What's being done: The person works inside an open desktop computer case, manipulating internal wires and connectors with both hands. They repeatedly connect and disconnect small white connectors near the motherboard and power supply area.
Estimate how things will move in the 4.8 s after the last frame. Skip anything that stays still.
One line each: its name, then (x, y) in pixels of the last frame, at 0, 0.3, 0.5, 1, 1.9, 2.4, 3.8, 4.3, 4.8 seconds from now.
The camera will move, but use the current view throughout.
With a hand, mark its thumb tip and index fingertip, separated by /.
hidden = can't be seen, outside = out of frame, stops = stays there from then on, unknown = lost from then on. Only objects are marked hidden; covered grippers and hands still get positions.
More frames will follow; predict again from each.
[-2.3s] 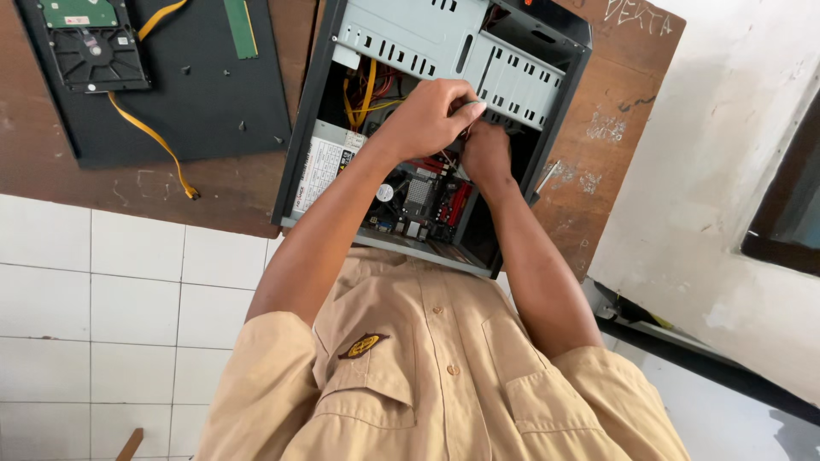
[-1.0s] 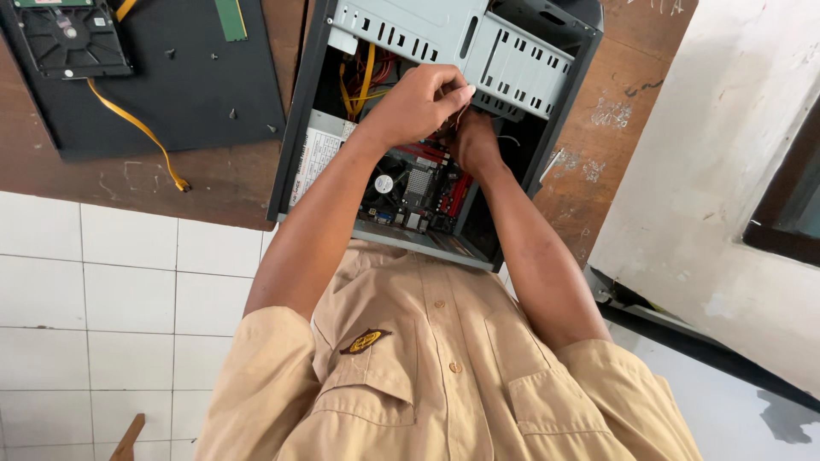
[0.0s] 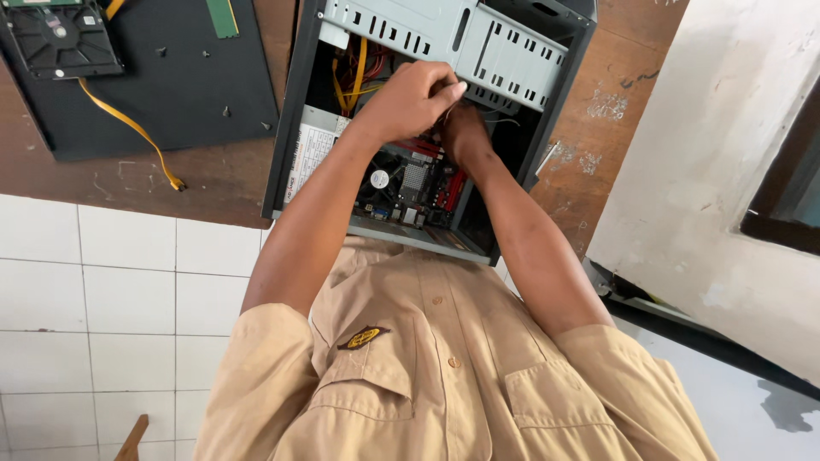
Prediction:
bundle of thin white front-panel wires: (447, 115) (454, 105) (450, 110) (440, 108) (433, 119) (439, 153) (422, 104) (434, 108) (447, 130)
thin gray cable with connector: (502, 122) (502, 122) (502, 122) (502, 122) (502, 122) (502, 122) (486, 101) hidden hidden
left hand: (463, 88)/(452, 104) (456, 77)/(454, 96) (457, 75)/(459, 94) (421, 110)/(419, 115) (378, 157)/(371, 149) (434, 151)/(427, 137) (407, 146)/(408, 143) (408, 165)/(423, 147) (444, 151)/(446, 141)
right hand: (443, 130)/(440, 134) (437, 142)/(448, 123) (491, 156)/(487, 159) (565, 138)/(558, 129) (454, 166)/(457, 167) (443, 181)/(447, 179) (493, 132)/(494, 110) (460, 135)/(463, 133) (447, 140)/(442, 139)

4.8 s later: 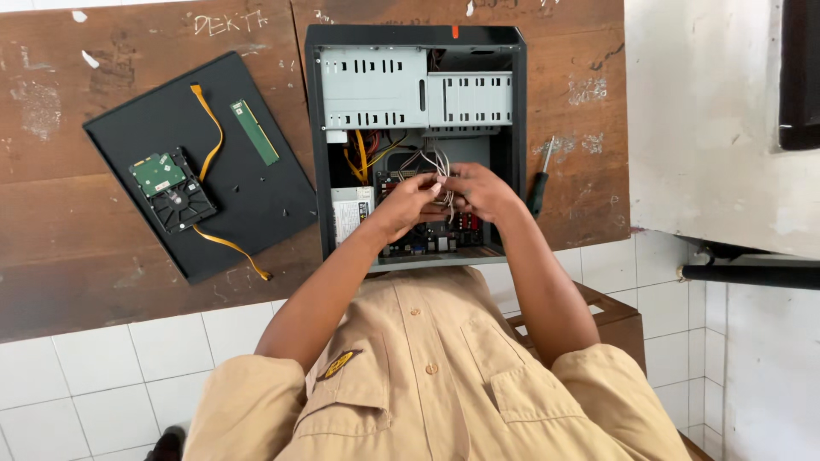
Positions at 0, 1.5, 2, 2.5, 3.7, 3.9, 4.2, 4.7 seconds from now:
bundle of thin white front-panel wires: (438, 172) (425, 173) (424, 179) (422, 176) (417, 177) (412, 175) stops
thin gray cable with connector: hidden (483, 168) (488, 167) (482, 161) (485, 142) (473, 150) (468, 143) (483, 136)
left hand: (442, 188)/(444, 179) (433, 195)/(437, 186) (432, 199)/(437, 189) (428, 197)/(433, 187) (423, 194)/(430, 184) (416, 190)/(423, 181) stops
right hand: (437, 179)/(435, 180) (483, 184)/(476, 179) (482, 173)/(478, 171) (481, 168)/(473, 166) (493, 134)/(482, 130) (479, 151)/(473, 148) (483, 158)/(481, 154) (479, 156)/(480, 156)

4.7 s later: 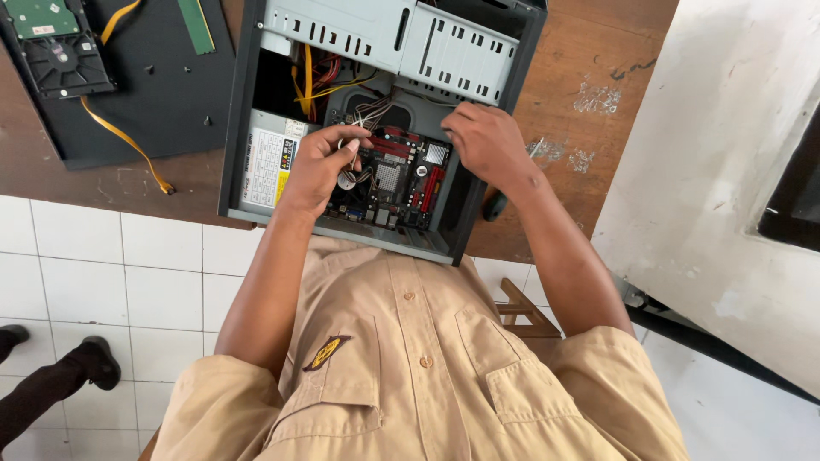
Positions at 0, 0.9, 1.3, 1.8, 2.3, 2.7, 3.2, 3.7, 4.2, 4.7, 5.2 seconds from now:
thin gray cable with connector: (433, 101) (435, 102) (432, 104) (434, 105) (432, 114) (431, 118) (428, 118) (434, 115) (448, 104) (433, 118) (445, 114)
left hand: (354, 144)/(367, 134) (354, 147)/(368, 136) (354, 145)/(370, 134) (354, 149)/(369, 139) (353, 155)/(371, 145) (355, 158)/(374, 150) (360, 160)/(378, 153) (360, 153)/(376, 150) (358, 152)/(372, 150) (361, 154)/(377, 154) (366, 152)/(380, 152)
right hand: (446, 129)/(450, 129) (449, 132)/(452, 133) (446, 139)/(458, 142) (453, 140)/(465, 148) (441, 146)/(452, 148) (439, 159)/(453, 174) (442, 168)/(442, 181) (451, 177)/(459, 171) (455, 151)/(454, 158) (448, 171)/(449, 170) (460, 167)/(458, 171)

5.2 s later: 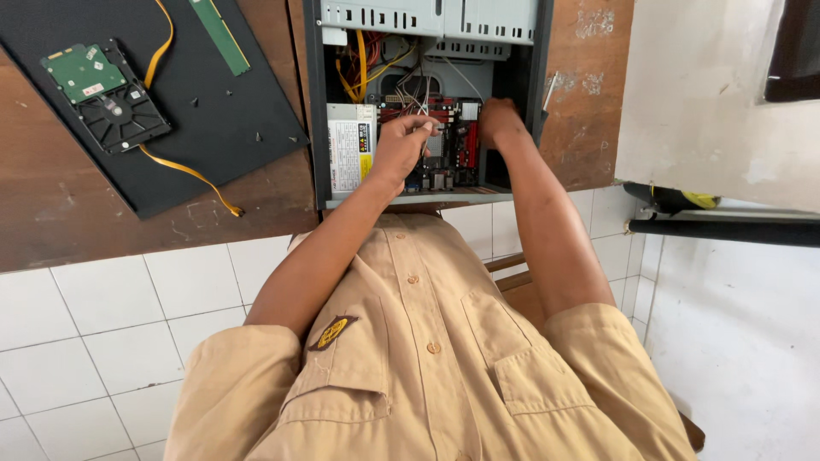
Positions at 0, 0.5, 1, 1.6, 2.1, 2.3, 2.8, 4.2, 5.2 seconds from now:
bundle of thin white front-panel wires: (418, 105) (423, 105) (422, 107) (425, 106) (425, 106) (425, 105) (423, 105) (434, 91) (440, 93)
left hand: (426, 124)/(436, 122) (428, 124)/(440, 120) (428, 127)/(440, 123) (428, 126)/(441, 123) (427, 126)/(440, 124) (426, 125)/(440, 121) (427, 132)/(441, 122) (438, 122)/(448, 94) (445, 126)/(460, 92)
right hand: (491, 123)/(489, 127) (490, 143)/(495, 129) (483, 145)/(492, 133) (487, 136)/(493, 131) (488, 143)/(493, 130) (492, 143)/(493, 131) (482, 131)/(484, 128) (454, 131)/(458, 119) (471, 131)/(472, 118)

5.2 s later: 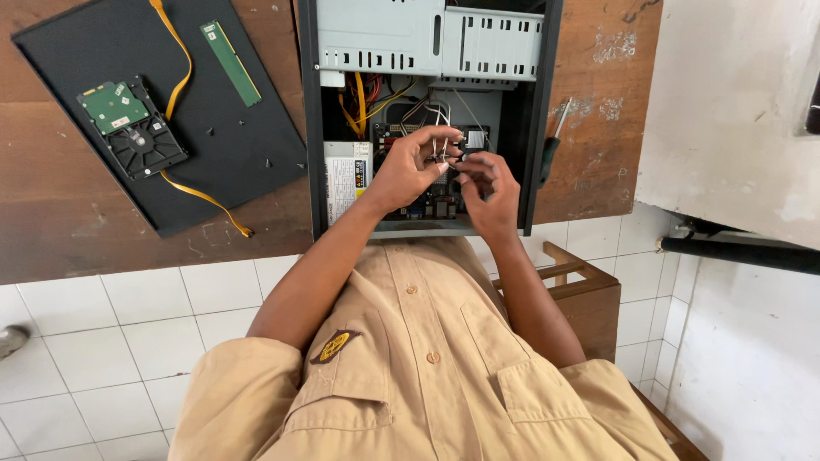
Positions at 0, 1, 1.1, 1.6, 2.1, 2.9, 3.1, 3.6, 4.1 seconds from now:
bundle of thin white front-panel wires: (439, 133) (458, 133) (441, 125) (432, 129) stops
left hand: (445, 164)/(459, 132) (460, 157)/(468, 123) (456, 146)/(465, 132) (439, 154)/(449, 146) stops
right hand: (469, 172)/(471, 160) (478, 150)/(477, 148) (486, 148)/(483, 147) (490, 154)/(481, 146) (505, 145)/(502, 153) (500, 159)/(500, 153) stops

